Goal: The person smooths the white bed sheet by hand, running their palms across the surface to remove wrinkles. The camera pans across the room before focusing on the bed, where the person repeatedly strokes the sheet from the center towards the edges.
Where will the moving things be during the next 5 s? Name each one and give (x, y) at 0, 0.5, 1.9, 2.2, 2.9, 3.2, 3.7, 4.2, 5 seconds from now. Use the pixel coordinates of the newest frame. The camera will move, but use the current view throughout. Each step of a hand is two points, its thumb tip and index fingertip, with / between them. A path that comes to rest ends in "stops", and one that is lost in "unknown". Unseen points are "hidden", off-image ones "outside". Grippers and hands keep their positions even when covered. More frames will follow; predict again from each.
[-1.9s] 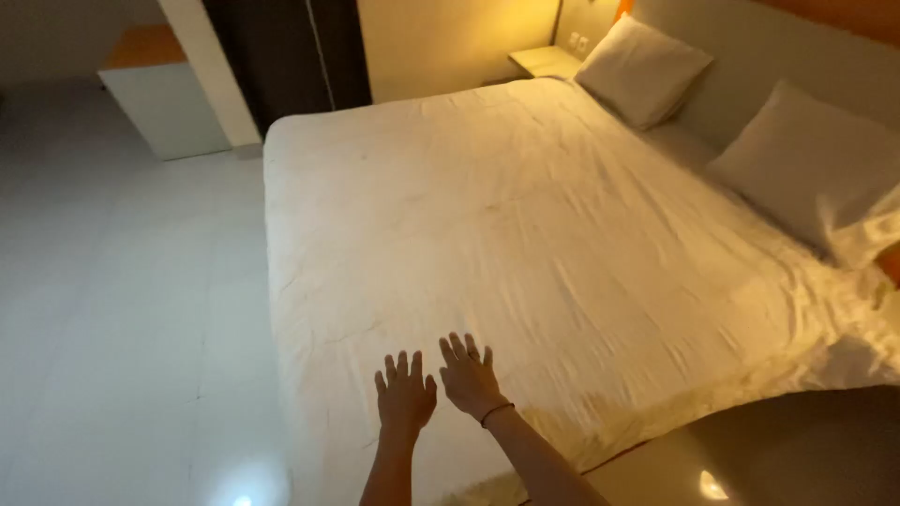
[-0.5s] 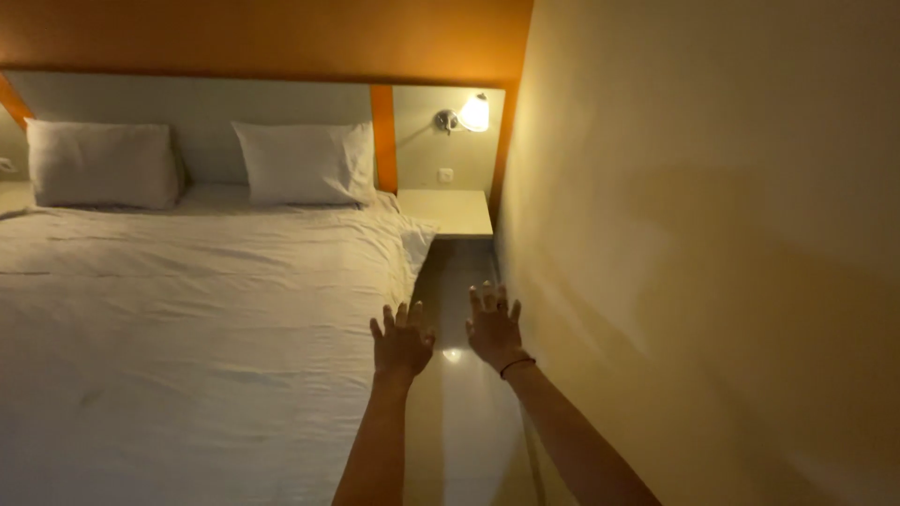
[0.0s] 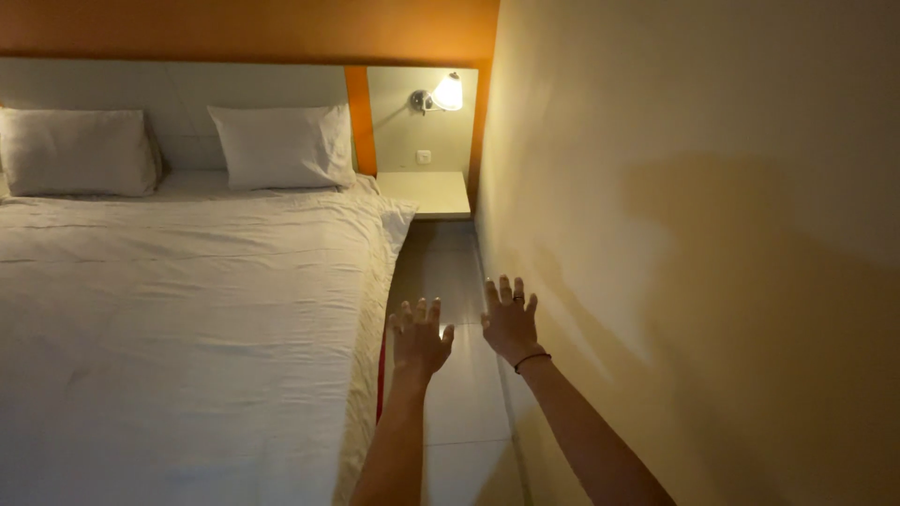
left hand: (451, 328)/(435, 299) (450, 351)/(430, 321) (374, 383)/(360, 338) (340, 366)/(321, 323) (258, 381)/(239, 337) (187, 393)/(172, 346) (119, 421)/(105, 372) (113, 390)/(102, 344) (131, 347)/(122, 305)
right hand: (486, 316)/(492, 281) (493, 342)/(497, 306) (432, 377)/(445, 333) (404, 389)/(417, 345) (334, 396)/(348, 348) (275, 394)/(292, 345) (206, 401)/(225, 351) (209, 380)/(228, 334) (222, 352)/(239, 309)

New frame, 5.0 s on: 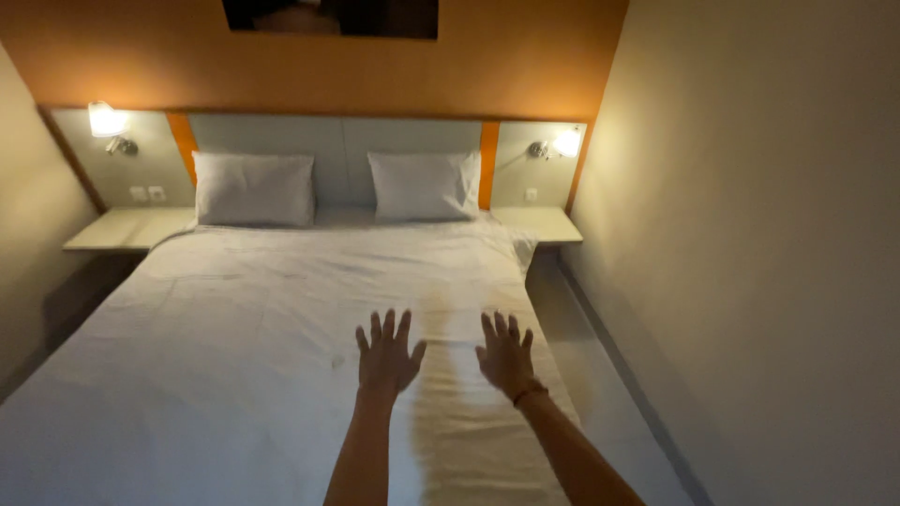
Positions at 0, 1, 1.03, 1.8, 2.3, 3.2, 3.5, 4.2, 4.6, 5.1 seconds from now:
left hand: (424, 337)/(406, 306) (356, 353)/(342, 320) (356, 353)/(342, 321) (344, 381)/(327, 346) (326, 377)/(307, 342) (260, 349)/(246, 313) (250, 359)/(237, 323) (211, 375)/(195, 340) (225, 371)/(211, 337) (218, 364)/(205, 331)
right hand: (478, 344)/(488, 309) (406, 354)/(419, 318) (406, 355)/(419, 319) (404, 365)/(413, 326) (393, 363)/(402, 323) (333, 353)/(348, 314) (321, 361)/(333, 320) (278, 367)/(288, 324) (279, 365)/(300, 329) (267, 364)/(288, 328)

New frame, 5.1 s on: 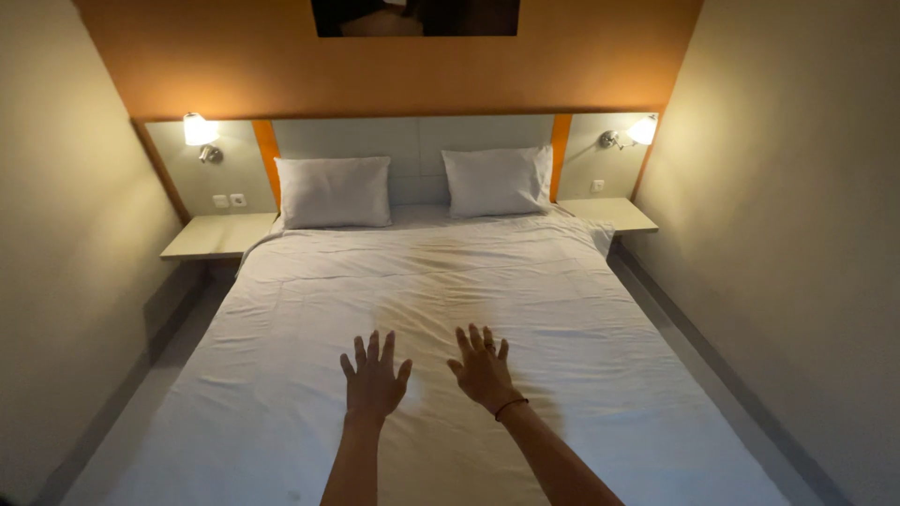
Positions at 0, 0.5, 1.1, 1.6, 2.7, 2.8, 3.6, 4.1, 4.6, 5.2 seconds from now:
left hand: (409, 362)/(389, 332) (352, 361)/(335, 330) (342, 363)/(327, 333) (347, 371)/(329, 342) (266, 374)/(252, 343) (263, 376)/(250, 345) (259, 383)/(243, 353) (242, 396)/(225, 367) (194, 391)/(183, 359) (159, 402)/(151, 367)
right hand: (450, 361)/(461, 327) (405, 364)/(418, 328) (390, 359)/(401, 322) (400, 366)/(409, 326) (334, 371)/(345, 331) (334, 374)/(344, 333) (333, 369)/(341, 328) (313, 379)/(321, 337) (266, 379)/(277, 338) (219, 397)/(236, 355)

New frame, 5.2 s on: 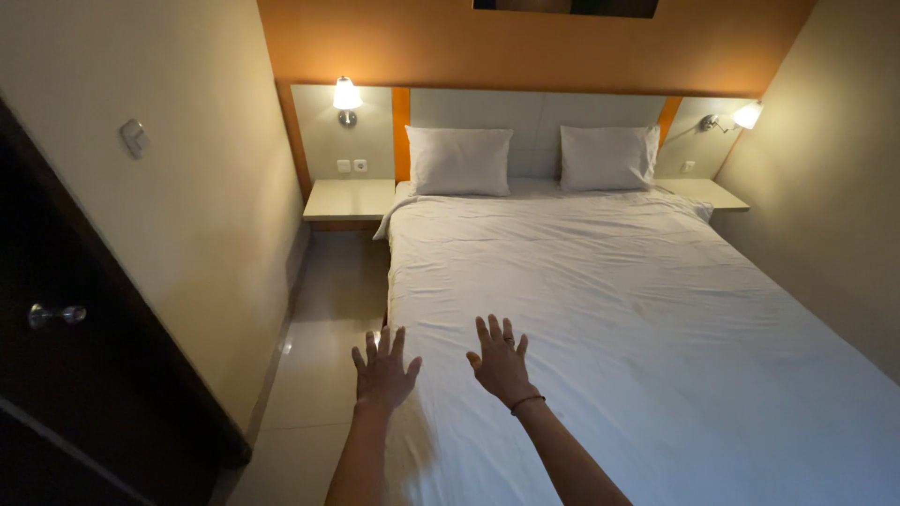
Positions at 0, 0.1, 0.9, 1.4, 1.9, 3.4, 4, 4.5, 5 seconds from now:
left hand: (420, 360)/(400, 327) (418, 362)/(399, 328) (421, 361)/(401, 330) (344, 347)/(327, 318) (310, 361)/(308, 334) (338, 299)/(324, 274) (355, 270)/(343, 246) (362, 239)/(354, 216) (381, 234)/(376, 212)
right hand: (470, 357)/(482, 319) (471, 356)/(482, 319) (455, 358)/(462, 319) (387, 349)/(399, 311) (361, 358)/(366, 332) (372, 300)/(382, 270) (384, 277)/(397, 249) (389, 252)/(405, 228) (408, 250)/(424, 228)

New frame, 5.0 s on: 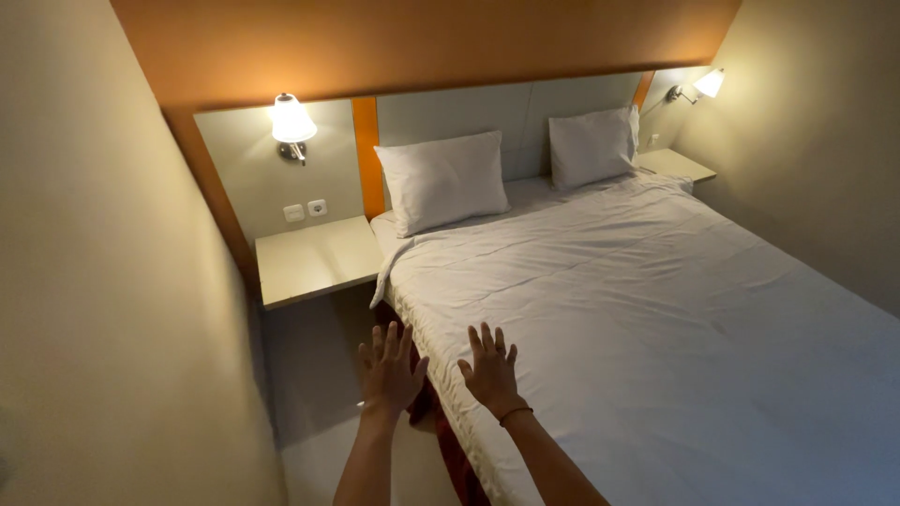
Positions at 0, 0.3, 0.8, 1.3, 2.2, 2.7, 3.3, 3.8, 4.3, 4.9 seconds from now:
left hand: (426, 358)/(406, 324) (433, 320)/(415, 288) (443, 284)/(429, 256) (456, 262)/(451, 235) (547, 263)/(548, 236) (576, 286)/(585, 261) (553, 283)/(568, 260) (530, 291)/(546, 269) (508, 305)/(522, 281) (498, 302)/(515, 279)
right hand: (461, 364)/(474, 327) (468, 320)/(482, 288) (480, 293)/(493, 264) (487, 274)/(507, 251) (576, 278)/(602, 260) (600, 312)/(634, 297) (570, 303)/(606, 293) (540, 300)/(573, 289) (520, 314)/(551, 303) (509, 316)/(541, 306)

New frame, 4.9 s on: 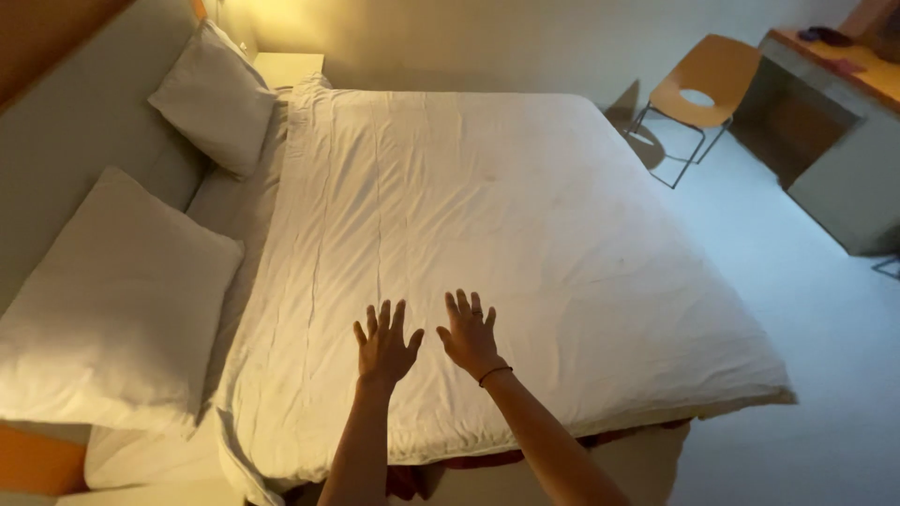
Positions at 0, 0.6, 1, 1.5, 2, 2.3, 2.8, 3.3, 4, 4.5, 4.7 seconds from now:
left hand: (419, 336)/(398, 304) (397, 338)/(380, 303) (399, 336)/(382, 305) (406, 334)/(388, 304) (402, 337)/(385, 307) (407, 339)/(392, 312) stops
right hand: (439, 333)/(450, 296) (412, 334)/(427, 298) (410, 334)/(422, 299) (415, 335)/(425, 302) (417, 343)/(426, 312) (424, 340)/(431, 314) (422, 338)/(430, 318) (426, 335)/(432, 317) (424, 338)/(430, 320) (423, 336)/(429, 321) (415, 338)/(417, 320)

